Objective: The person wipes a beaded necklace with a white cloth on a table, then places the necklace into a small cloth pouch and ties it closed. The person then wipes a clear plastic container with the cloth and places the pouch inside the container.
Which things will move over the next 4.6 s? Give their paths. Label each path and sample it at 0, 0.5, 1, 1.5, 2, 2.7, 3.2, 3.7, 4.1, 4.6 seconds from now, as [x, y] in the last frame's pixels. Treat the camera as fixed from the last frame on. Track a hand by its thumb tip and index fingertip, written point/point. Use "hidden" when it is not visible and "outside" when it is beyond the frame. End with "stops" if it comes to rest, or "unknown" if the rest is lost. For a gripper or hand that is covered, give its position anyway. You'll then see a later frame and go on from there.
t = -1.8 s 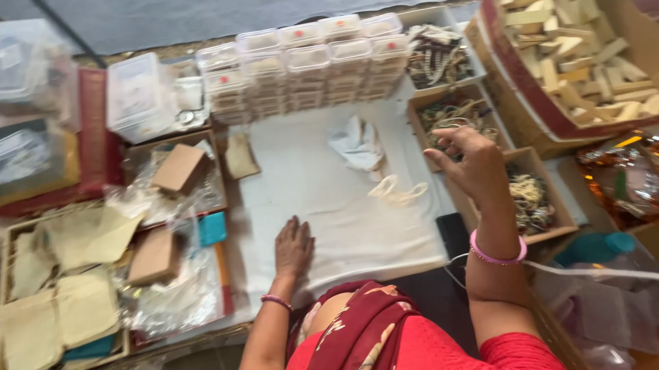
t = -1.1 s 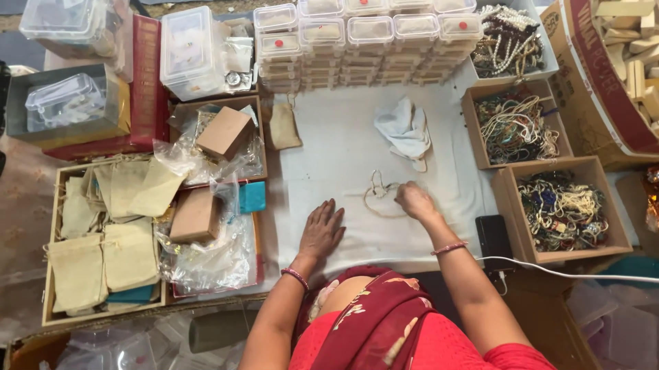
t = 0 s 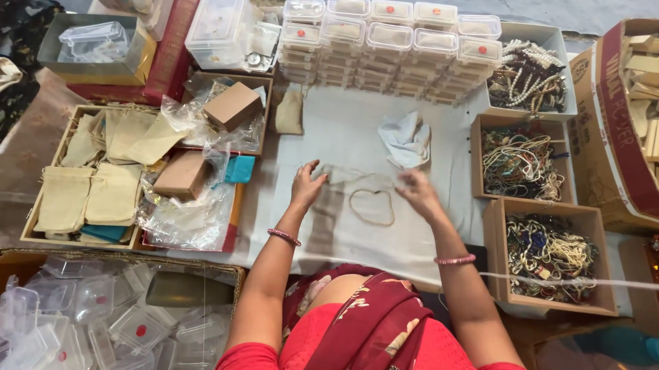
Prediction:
white wiping cloth: [405, 140] [405, 140] [405, 140] [405, 140] [403, 142] [348, 151] [384, 137] [381, 155] [330, 156] [366, 158]
white beaded necklace: [355, 175] [350, 173] [345, 179] [335, 184] [338, 177] [324, 176] [343, 176] [343, 183] [326, 188] [338, 183]
beige beaded necklace: [372, 207] [372, 207] [415, 205] [435, 199] stops
left hand: [328, 174]/[320, 160] [331, 201]/[328, 175] [329, 198]/[318, 186] [315, 195]/[306, 189] [313, 193]/[306, 188] [313, 192]/[309, 190] [313, 191]/[310, 188] [307, 190]/[308, 187] [306, 191]/[303, 185] [305, 188]/[302, 181]
right hand: [397, 186]/[402, 172] [418, 214]/[423, 206] [420, 205]/[433, 201] [366, 204]/[366, 198] [393, 172]/[405, 144] [342, 188]/[345, 165] [388, 158]/[385, 153] [396, 181]/[387, 169] [335, 180]/[332, 174] [390, 186]/[381, 174]

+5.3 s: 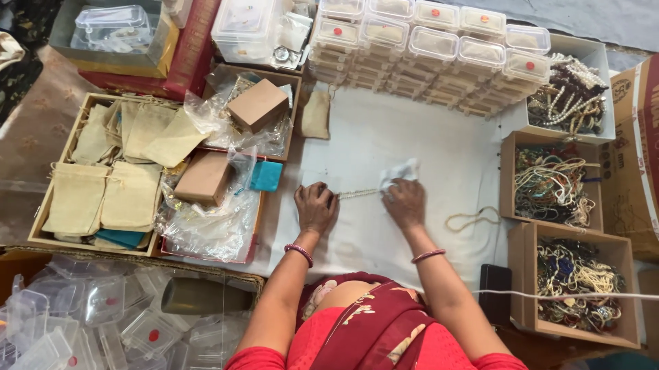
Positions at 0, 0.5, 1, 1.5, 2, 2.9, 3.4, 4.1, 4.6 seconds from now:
white wiping cloth: [399, 173] [370, 172] [420, 165] [354, 179] [436, 165] [419, 165] [363, 175] [350, 177] [429, 175]
white beaded necklace: [360, 193] [373, 192] [375, 192] [395, 188] [377, 193] [372, 193] [371, 195] [390, 187] [375, 194]
right hand: [383, 194]/[390, 191] [358, 187]/[354, 175] [422, 192]/[411, 185] [354, 203]/[337, 189] [434, 188]/[426, 173] [418, 183]/[409, 172] [372, 206]/[360, 194] [348, 203]/[339, 190] [424, 198]/[417, 183]

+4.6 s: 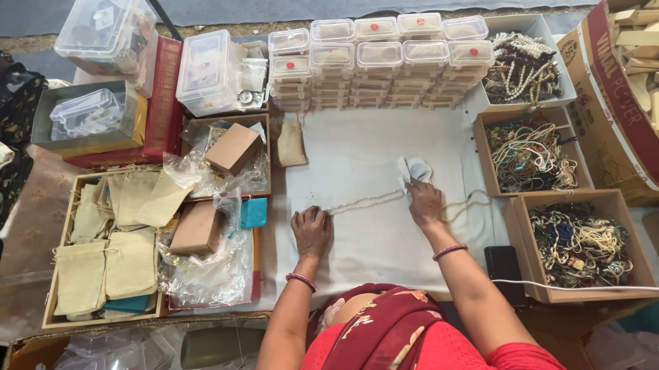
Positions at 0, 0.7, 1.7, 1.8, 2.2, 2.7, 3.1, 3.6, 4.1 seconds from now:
white wiping cloth: [414, 172] [395, 175] [455, 178] [454, 175] [383, 171] [397, 168] [343, 191] [401, 173] [351, 187]
white beaded necklace: [366, 202] [360, 202] [372, 201] [365, 195] [358, 201] [360, 199] [388, 190] [360, 197] [392, 184]
left hand: [328, 217]/[324, 214] [327, 217]/[325, 212] [332, 205]/[332, 206] [325, 202]/[324, 200] [340, 217]/[337, 209] [333, 221]/[328, 211] [340, 223]/[330, 205] [337, 222]/[330, 205] [336, 221]/[328, 211]
right hand: [415, 195]/[404, 182] [407, 201]/[391, 189] [415, 187]/[415, 182] [421, 181]/[423, 168] [386, 180]/[373, 173] [408, 194]/[390, 178] [356, 208]/[336, 198] [409, 193]/[393, 178] [368, 210]/[343, 198]

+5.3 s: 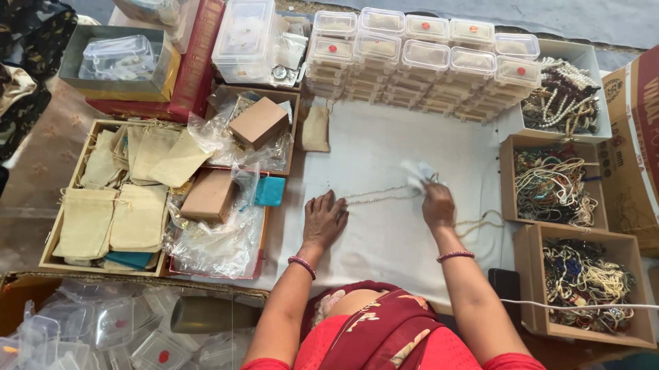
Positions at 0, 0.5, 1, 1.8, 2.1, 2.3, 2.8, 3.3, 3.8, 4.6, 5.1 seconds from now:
white wiping cloth: [419, 174] [364, 184] [394, 176] [420, 167] [345, 187] [384, 186] [367, 188] [418, 180] [405, 188] [403, 180] [359, 192]
white beaded necklace: [379, 194] [407, 190] [365, 199] [377, 198] [389, 194] [358, 202] [403, 195] [384, 202] [379, 209] [375, 208] [405, 205]
left hand: [346, 215]/[342, 200] [345, 215]/[340, 205] [344, 216]/[342, 201] [338, 215]/[338, 203] [338, 219]/[334, 206] [339, 214]/[339, 202] [366, 214]/[363, 207] [354, 214]/[351, 209] [356, 216]/[354, 211] [348, 218]/[346, 213] [358, 221]/[353, 212]
right hand: [431, 192]/[423, 181] [372, 210]/[359, 194] [390, 185]/[388, 184] [415, 182]/[418, 175] [345, 220]/[344, 201] [386, 207]/[384, 197] [380, 204]/[367, 197] [417, 198]/[409, 191] [410, 206]/[407, 203] [410, 203]/[399, 195] [371, 214]/[362, 207]

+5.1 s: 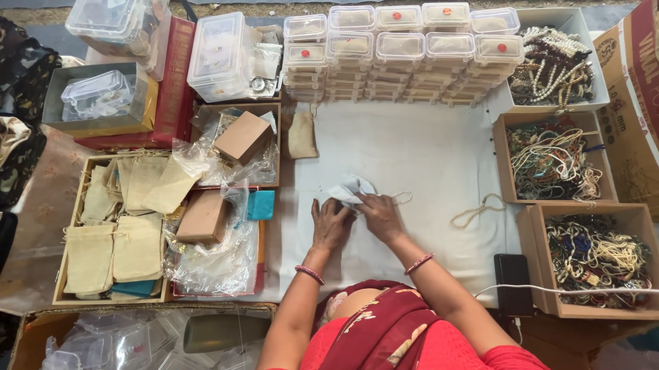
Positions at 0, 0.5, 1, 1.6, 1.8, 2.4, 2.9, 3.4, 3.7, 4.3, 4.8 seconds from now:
white wiping cloth: [352, 190] [390, 168] [397, 173] [402, 174] [427, 167] [412, 173] [380, 183] [361, 189] [416, 175] [404, 181] [465, 172]
white beaded necklace: [401, 197] [372, 204] [375, 205] [378, 208] [385, 203] [381, 207] [372, 210] [409, 196] [428, 194] [385, 204] [382, 203]
left hand: [356, 220]/[350, 211] [353, 217]/[350, 207] [349, 218]/[346, 213] [353, 220]/[351, 214] [352, 217]/[349, 212] [350, 219]/[346, 213] [353, 220]/[348, 213] [359, 217]/[355, 209] [350, 212]/[346, 207] [363, 219]/[362, 201] [339, 202]/[342, 192]
right hand: [366, 211]/[357, 205] [395, 190]/[387, 185] [405, 191]/[398, 188] [412, 198]/[401, 185] [427, 196]/[422, 175] [425, 199]/[412, 186] [394, 205]/[378, 200] [375, 201]/[357, 197] [418, 203]/[406, 188] [413, 204]/[403, 197] [467, 191]/[459, 180]

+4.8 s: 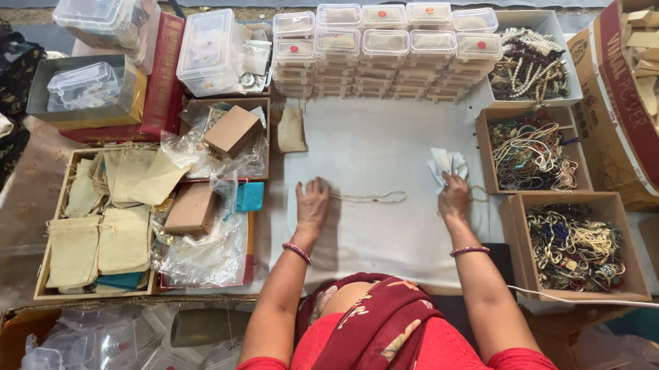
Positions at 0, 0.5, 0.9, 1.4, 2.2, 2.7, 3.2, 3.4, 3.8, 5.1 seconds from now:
white wiping cloth: [448, 166] [388, 174] [395, 174] [434, 172] [442, 162] [465, 176] stops
white beaded necklace: [369, 197] [336, 194] [374, 206] [368, 190] [371, 190] [352, 201] [359, 195] [351, 206] [349, 196] [353, 194]
left hand: [327, 197]/[329, 187] [370, 213]/[370, 201] [372, 213]/[369, 204] [334, 207]/[331, 201] [335, 209]/[331, 205] [336, 206]/[331, 199] [349, 201]/[354, 203] [340, 187]/[353, 189] [340, 182]/[352, 202] [350, 191]/[355, 194]
right hand: [451, 186]/[443, 174] [377, 196]/[377, 185] [384, 192]/[384, 184] [422, 180]/[423, 176] [424, 177]/[431, 161] [363, 197]/[355, 191] [366, 188]/[368, 181] [365, 187]/[373, 186] [356, 188]/[360, 183] [359, 191]/[362, 185]

